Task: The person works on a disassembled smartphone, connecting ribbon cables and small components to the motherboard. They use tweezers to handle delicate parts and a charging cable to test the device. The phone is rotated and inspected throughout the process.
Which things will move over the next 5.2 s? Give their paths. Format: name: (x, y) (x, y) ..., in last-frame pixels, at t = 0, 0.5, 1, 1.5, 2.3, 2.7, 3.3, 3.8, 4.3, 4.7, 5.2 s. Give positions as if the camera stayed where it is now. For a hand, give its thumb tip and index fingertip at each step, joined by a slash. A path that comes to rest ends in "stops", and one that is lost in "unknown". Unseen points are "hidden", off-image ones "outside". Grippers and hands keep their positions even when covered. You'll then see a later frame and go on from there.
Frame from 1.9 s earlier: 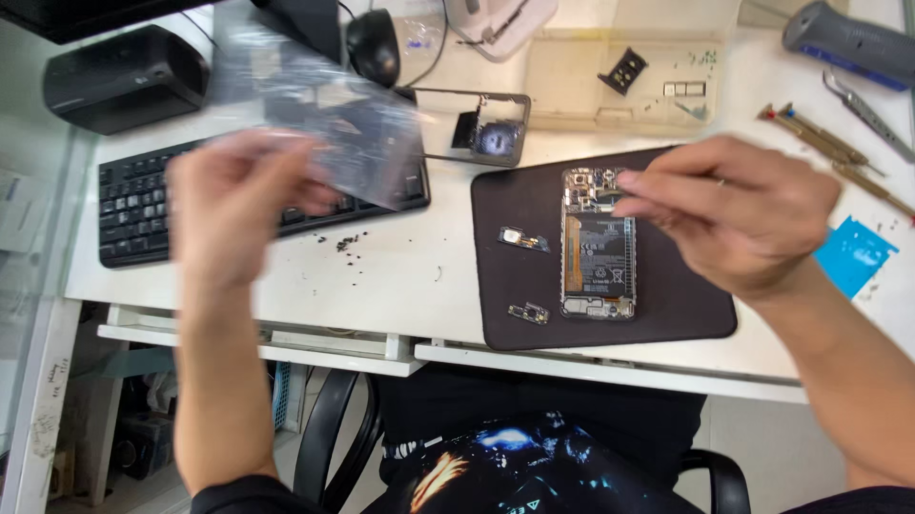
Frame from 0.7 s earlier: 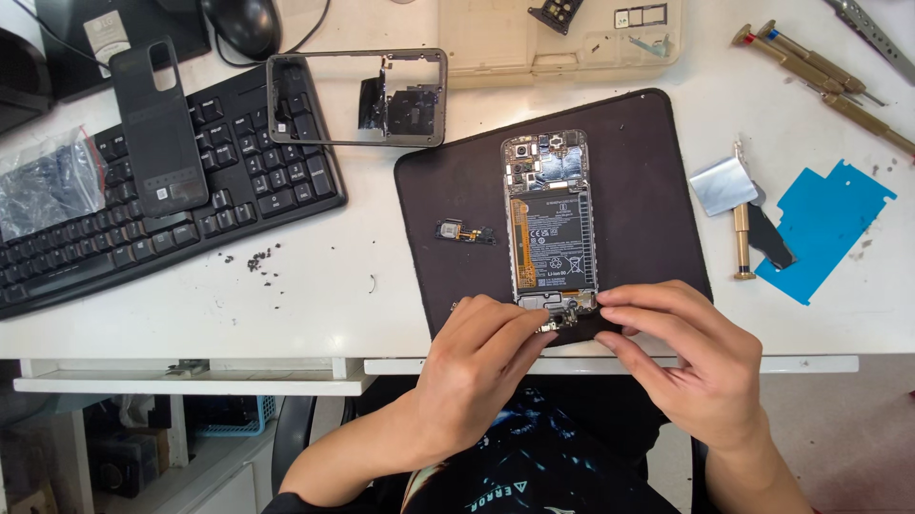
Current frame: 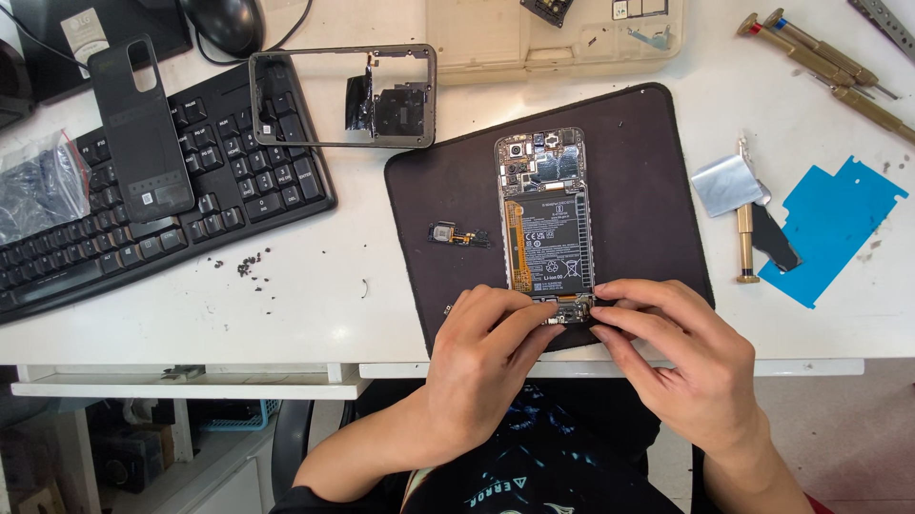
small charging port circuit board: (568, 311) (569, 311) (568, 310) (566, 310) (564, 312) (562, 313) (554, 315) (544, 318) (540, 318) (541, 317) (568, 315)
left hand: (556, 332)/(551, 307) (557, 332)/(550, 307) (556, 328)/(546, 308) (546, 331)/(543, 310) (530, 327)/(536, 309) (517, 353)/(533, 321) (516, 351)/(521, 324) (518, 349)/(520, 326) (516, 352)/(519, 328) (513, 353)/(519, 324) (514, 351)/(533, 309)
right hand: (600, 330)/(600, 306) (591, 323)/(589, 305) (582, 331)/(579, 310) (582, 332)/(576, 311) (574, 327)/(569, 311) (571, 328)/(564, 309) (564, 338)/(557, 321) (563, 334)/(557, 308) (560, 332)/(557, 311) (565, 326)/(557, 316) (568, 340)/(558, 319)

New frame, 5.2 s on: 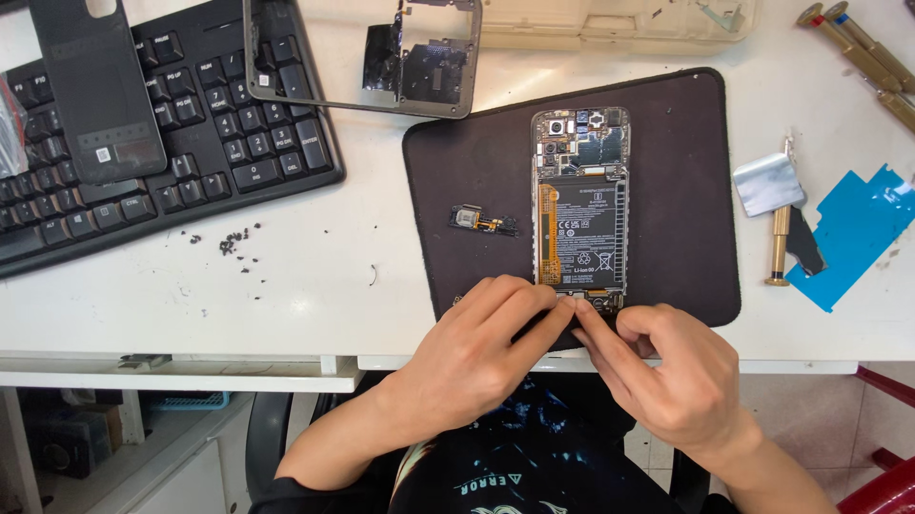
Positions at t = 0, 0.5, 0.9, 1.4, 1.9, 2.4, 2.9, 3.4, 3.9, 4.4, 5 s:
left hand: (541, 342)/(569, 299) (554, 334)/(577, 301) (563, 338)/(586, 305) (557, 338)/(583, 306) (555, 342)/(585, 309) (552, 339)/(586, 303) (552, 338)/(579, 306) (544, 345)/(566, 314) (549, 335)/(576, 303) stops
right hand: (590, 328)/(585, 306) (602, 327)/(609, 302) (604, 317)/(602, 295) (606, 323)/(598, 294) (599, 316)/(596, 298) (609, 309)/(604, 292) (612, 313)/(605, 296) (595, 323)/(595, 296) (597, 312)/(597, 296) (598, 307)/(595, 292) (591, 309)/(592, 290)

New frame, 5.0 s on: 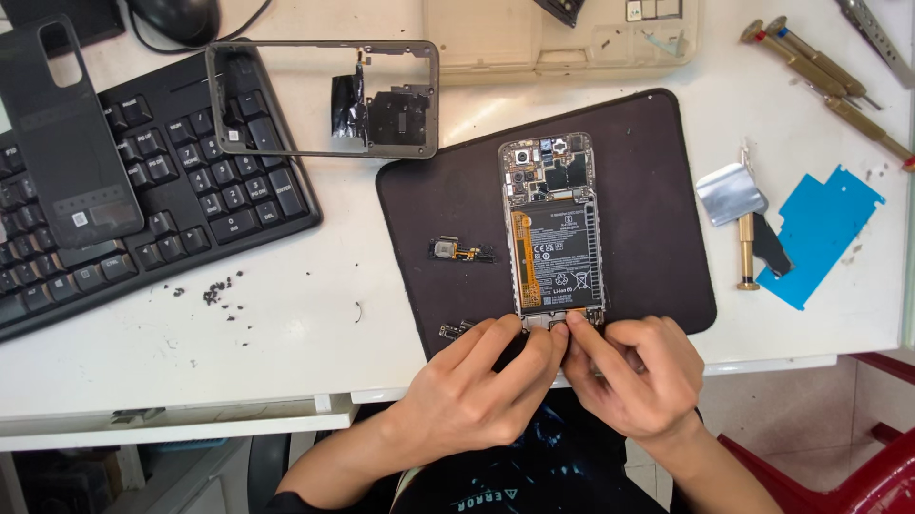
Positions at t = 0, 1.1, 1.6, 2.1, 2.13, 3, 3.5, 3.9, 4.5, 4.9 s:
left hand: (535, 356)/(558, 323) (534, 354)/(558, 314) (534, 358)/(554, 327) (534, 350)/(568, 308) (535, 348)/(569, 308) (550, 341)/(584, 305) (551, 324)/(585, 290) (547, 319)/(579, 289) (545, 323)/(586, 295) (534, 335)/(583, 296)
right hand: (578, 328)/(576, 312) (582, 326)/(580, 310) (581, 333)/(582, 312) (608, 331)/(605, 315) (617, 331)/(614, 316) (628, 344)/(626, 330) (629, 340)/(628, 327) (625, 347)/(627, 331) (621, 350)/(622, 336) (620, 350)/(618, 337)

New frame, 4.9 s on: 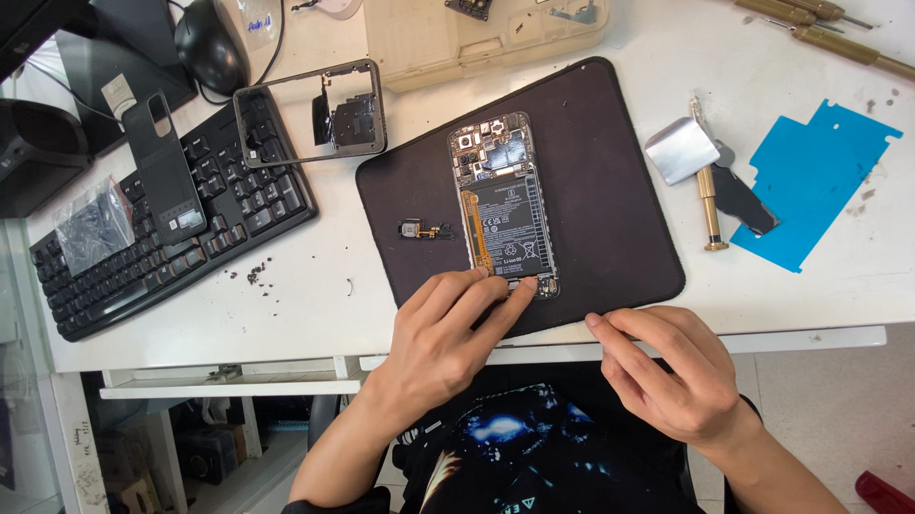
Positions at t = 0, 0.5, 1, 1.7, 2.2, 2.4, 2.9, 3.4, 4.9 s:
left hand: (496, 317)/(531, 278) (507, 319)/(521, 293) (507, 319)/(533, 277) (505, 315)/(530, 273) (513, 316)/(514, 276) (516, 320)/(498, 271) (512, 332)/(527, 299) (511, 338)/(532, 300) (512, 343)/(527, 300)
right hand: (610, 341)/(593, 323) (610, 336)/(596, 319) (611, 334)/(594, 318) (609, 329)/(590, 315) (599, 331)/(588, 309) (576, 323)/(574, 279) (584, 308)/(564, 292) (595, 310)/(572, 296) (581, 316)/(567, 298)

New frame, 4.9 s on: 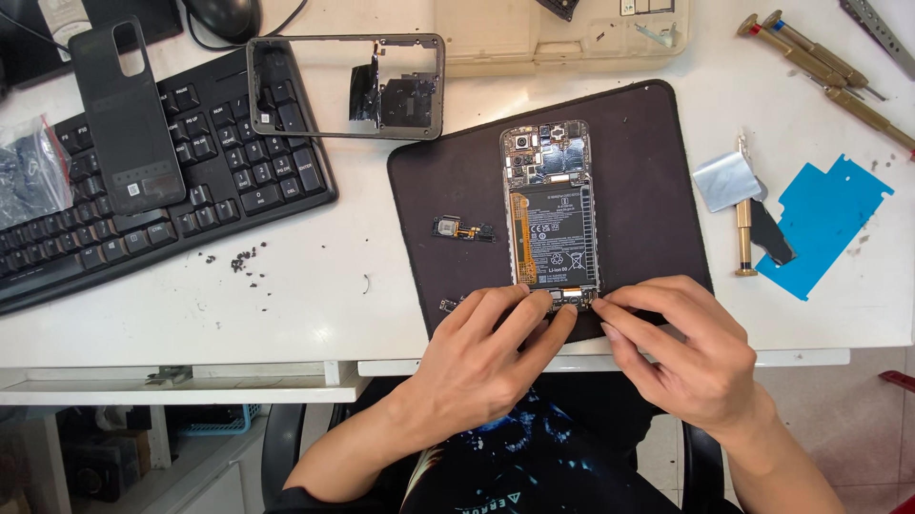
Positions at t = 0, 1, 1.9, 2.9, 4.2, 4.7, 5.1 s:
small charging port circuit board: (575, 301) (572, 300) (569, 304) (568, 306) (589, 399) (589, 402) (588, 393)
opened smartphone with exposed battery: (550, 217) (550, 217) (550, 217) (550, 217) (550, 318) (557, 324) (555, 317)
left hand: (541, 348)/(565, 304) (539, 344)/(561, 306) (541, 346)/(559, 307) (539, 350)/(562, 310) (552, 398)/(555, 386) (554, 400)/(561, 385) (556, 395)/(559, 376)
right hand: (604, 321)/(600, 304) (606, 317)/(599, 297) (588, 328)/(589, 305) (592, 321)/(586, 297) (597, 400)/(622, 376) (597, 399)/(610, 386) (605, 396)/(611, 361)

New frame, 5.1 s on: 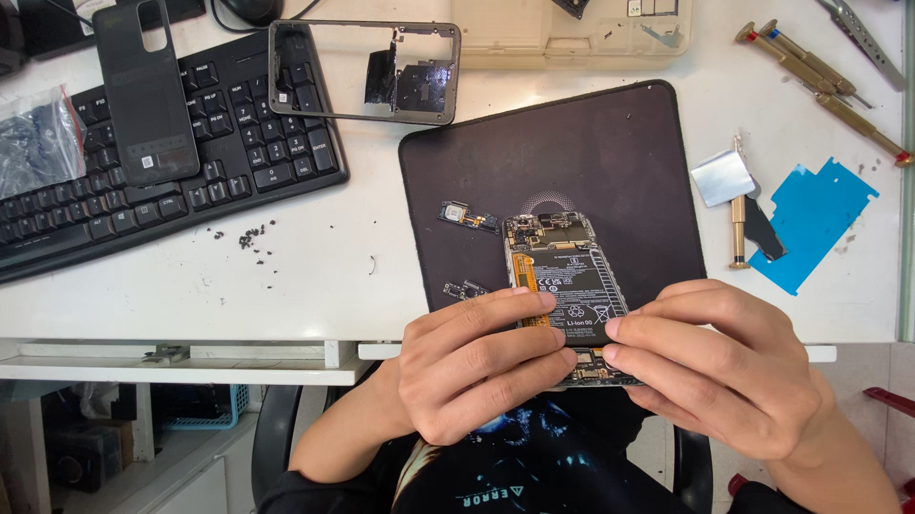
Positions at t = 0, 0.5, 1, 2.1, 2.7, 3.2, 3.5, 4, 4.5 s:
small charging port circuit board: (596, 371) (594, 372) (617, 373) (618, 384) (610, 383) (600, 387) (584, 380) (582, 369) (590, 379)
left hand: (566, 373)/(571, 351) (561, 369)/(571, 347) (568, 378)/(587, 350) (576, 386)/(588, 367) (567, 391)/(578, 366) (558, 396)/(570, 371) (537, 368)/(565, 362) (534, 367)/(551, 366) (546, 389)/(570, 391)
right hand: (611, 378)/(619, 342) (617, 379)/(614, 345) (632, 377)/(626, 339) (645, 395)/(649, 365) (648, 391)/(649, 367) (630, 384)/(625, 373) (607, 377)/(606, 369) (616, 386)/(593, 324) (609, 357)/(584, 321)

